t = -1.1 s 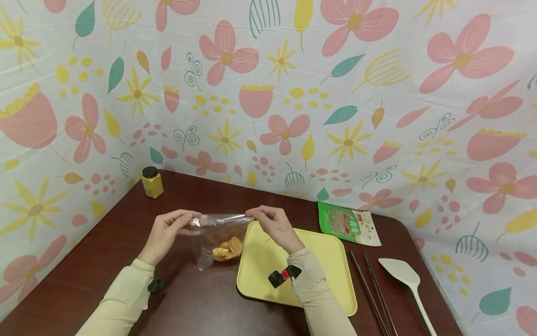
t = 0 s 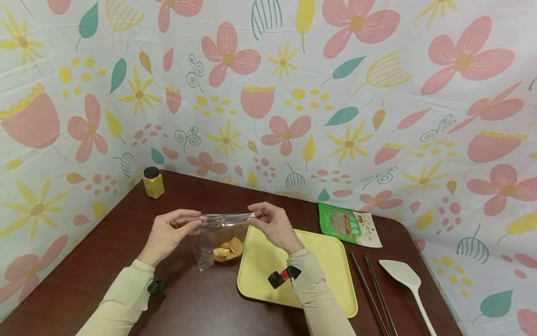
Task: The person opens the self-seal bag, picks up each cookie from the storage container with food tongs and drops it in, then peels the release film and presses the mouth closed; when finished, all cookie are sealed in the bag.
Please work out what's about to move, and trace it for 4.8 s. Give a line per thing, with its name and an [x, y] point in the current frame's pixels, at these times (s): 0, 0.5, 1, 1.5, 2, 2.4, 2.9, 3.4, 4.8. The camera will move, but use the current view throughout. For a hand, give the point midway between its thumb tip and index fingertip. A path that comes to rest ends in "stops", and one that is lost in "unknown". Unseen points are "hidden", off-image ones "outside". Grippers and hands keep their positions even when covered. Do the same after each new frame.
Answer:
clear self-seal bag with cookies: [221, 239] [220, 239] [220, 239] [220, 238] [221, 235] [221, 232] [220, 230] [212, 237] [209, 239]
left hand: [209, 220] [209, 217] [210, 216] [208, 214] [214, 214] [216, 219] [220, 240] [212, 242] [193, 244]
right hand: [257, 215] [251, 218] [252, 218] [256, 220] [219, 287] [218, 297] [224, 285] [221, 273] [220, 264]

